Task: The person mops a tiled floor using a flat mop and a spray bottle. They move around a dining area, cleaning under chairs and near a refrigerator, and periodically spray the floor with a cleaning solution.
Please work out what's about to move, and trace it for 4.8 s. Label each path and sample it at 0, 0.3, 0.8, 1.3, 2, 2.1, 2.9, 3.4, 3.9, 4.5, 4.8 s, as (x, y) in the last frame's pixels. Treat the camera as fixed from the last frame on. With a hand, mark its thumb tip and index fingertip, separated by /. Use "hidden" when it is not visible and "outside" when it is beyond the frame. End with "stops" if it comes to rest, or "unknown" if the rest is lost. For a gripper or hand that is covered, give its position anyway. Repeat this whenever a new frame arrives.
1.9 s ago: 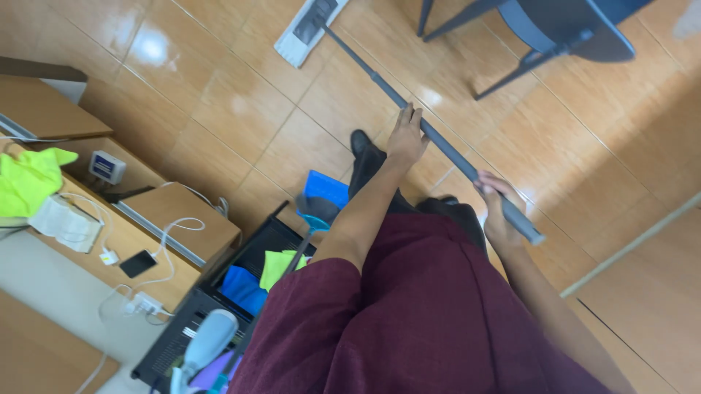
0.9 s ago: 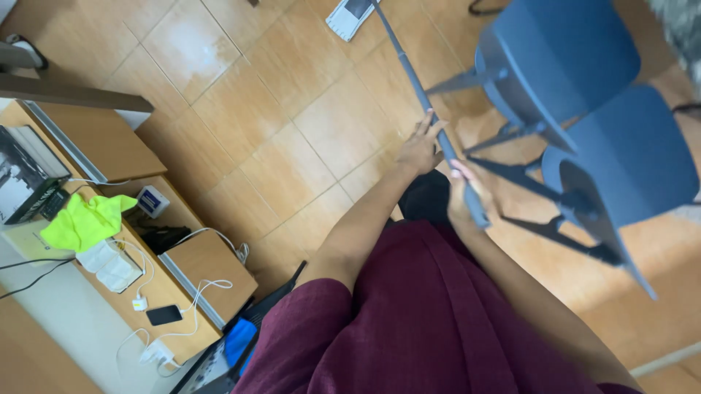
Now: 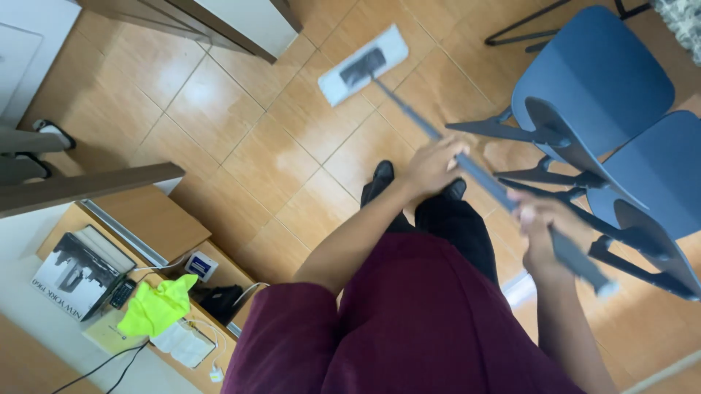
flat mop with grey handle: (422, 123) (392, 123) (464, 240) (441, 244) (465, 322) (493, 355) outside outside outside outside outside
left hand: (463, 165)/(467, 151) (433, 162)/(435, 140) (499, 267)/(498, 250) (479, 268)/(477, 243) (483, 315)/(491, 304) (510, 342)/(515, 333) outside outside outside outside outside
right hand: (531, 204)/(525, 226) (492, 190)/(488, 205) (569, 335)/(565, 342) (553, 318)/(546, 325) outside outside outside outside outside outside outside

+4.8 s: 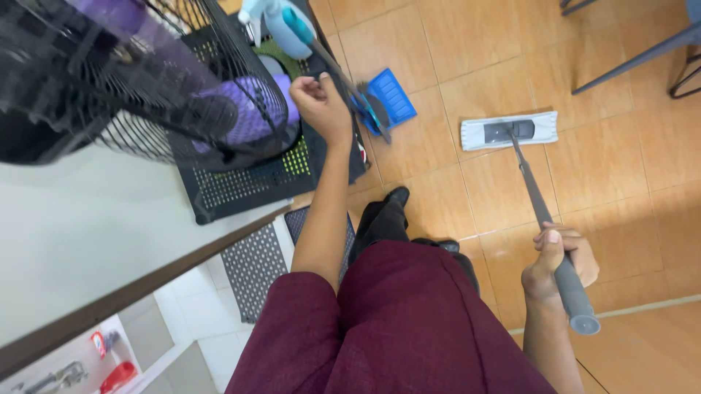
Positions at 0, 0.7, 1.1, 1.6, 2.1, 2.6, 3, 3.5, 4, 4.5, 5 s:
flat mop with grey handle: (530, 182) (527, 169) (540, 176) (545, 181) (558, 194) (574, 253) (616, 264) outside outside outside outside
light blue spray bottle: (283, 26) (287, 22) (279, 6) outside (489, 51) (631, 287) (626, 362) (544, 341) (517, 316) (507, 308) (514, 324)
left hand: (327, 77)/(315, 80) (283, 10)/(259, 17) outside outside (507, 48)/outside (678, 297)/outside outside (628, 348)/(625, 339) (589, 317)/(569, 308) (573, 302)/(557, 298) (577, 319)/(566, 320)
right hand: (557, 231)/(547, 245) (554, 221)/(544, 238) (570, 232)/(557, 249) (573, 239)/(560, 255) (568, 241)/(577, 242) (548, 299)/(555, 281) (559, 353)/(592, 356) outside outside outside outside

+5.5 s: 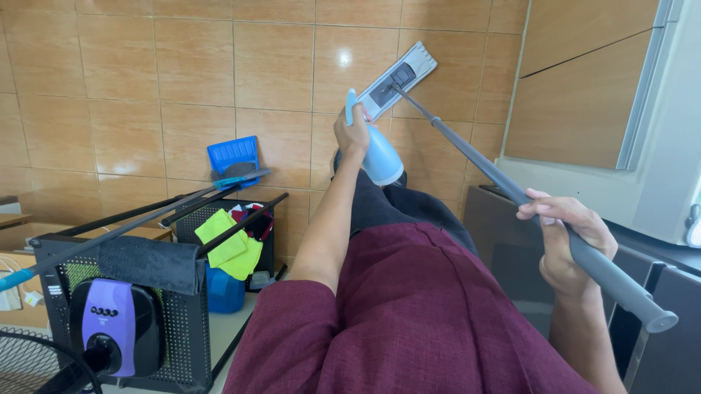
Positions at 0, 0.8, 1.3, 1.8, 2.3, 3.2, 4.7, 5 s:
flat mop with grey handle: (455, 137) (433, 144) (423, 145) (403, 151) (331, 175) (251, 239) (142, 263) (150, 263)
light blue spray bottle: (377, 151) (364, 156) (357, 169) (309, 171) (157, 264) (101, 295) (110, 284) (95, 281)
left hand: (359, 104)/(367, 111) (340, 106)/(350, 113) (341, 115)/(348, 121) (280, 149)/(278, 139) (122, 265)/(104, 268) (75, 288)/(66, 299) (123, 262)/(100, 290) (110, 260)/(98, 277)
right hand: (546, 207)/(544, 209) (519, 194)/(518, 203) (508, 183)/(507, 190) (476, 173)/(476, 179) (355, 183)/(347, 183) (240, 252)/(236, 247) (136, 247)/(128, 256) (144, 245)/(139, 253)

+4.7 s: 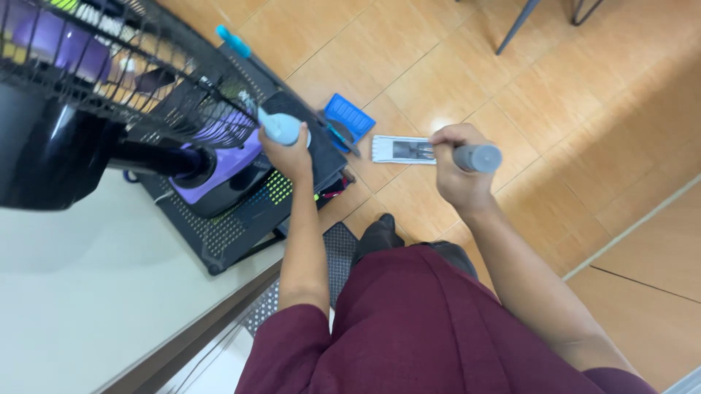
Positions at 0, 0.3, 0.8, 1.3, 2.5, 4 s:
flat mop with grey handle: (432, 152) (433, 157) (451, 159) (601, 184) outside (599, 242)
light blue spray bottle: (283, 128) (274, 114) stops
left hand: (304, 122)/(264, 124) (296, 112)/(269, 113) (321, 134)/(289, 140) (597, 223)/(592, 210) (695, 205)/(693, 196) (545, 289)/(557, 289)
right hand: (441, 138)/(438, 140) (449, 143)/(447, 146) (481, 150)/(481, 152) (668, 237)/(668, 241) outside (574, 361)/(572, 349)

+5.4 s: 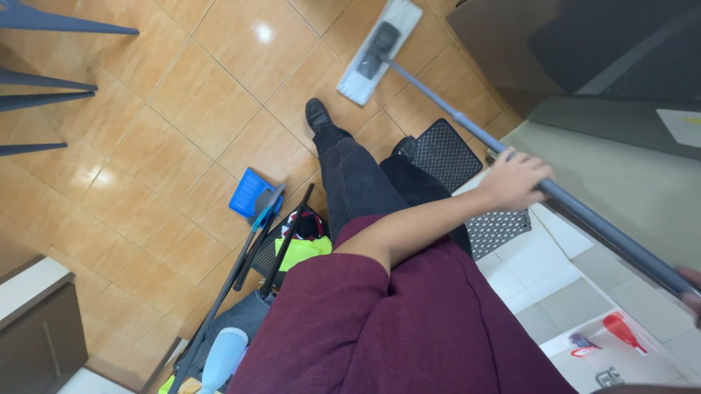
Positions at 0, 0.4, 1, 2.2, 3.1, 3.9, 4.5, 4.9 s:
flat mop with grey handle: (480, 134) (264, 133) outside outside outside outside outside outside
left hand: (540, 197)/(548, 179) (323, 145)/(319, 136) (396, 40)/(399, 14) outside outside outside outside outside
right hand: (676, 296)/(674, 272) (383, 163)/(372, 149) (486, 125)/(484, 96) outside outside outside unknown

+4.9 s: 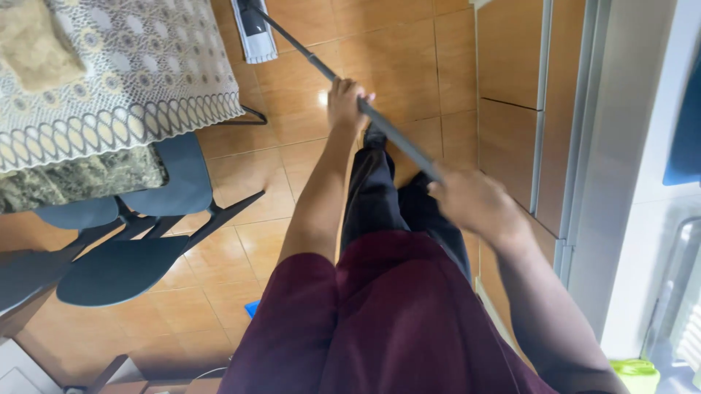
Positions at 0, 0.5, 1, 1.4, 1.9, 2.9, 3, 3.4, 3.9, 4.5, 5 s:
flat mop with grey handle: (325, 70) (528, 65) (337, 61) (395, 157) (346, 197) (361, 290) (342, 299) (307, 322) (269, 336) (251, 344) outside
left hand: (375, 93)/(364, 95) (545, 51)/(520, 50) (390, 90)/(375, 92) (447, 186)/(441, 181) (396, 225)/(392, 208) (402, 333)/(410, 325) (390, 332)/(395, 328) (348, 319)/(348, 315) (311, 330)/(311, 320) (298, 356)/(296, 341) outside
right hand: (438, 186)/(443, 166) (574, 187)/(604, 146) (463, 190)/(462, 160) (539, 281)/(540, 276) (444, 291)/(442, 295) outside outside outside outside outside outside

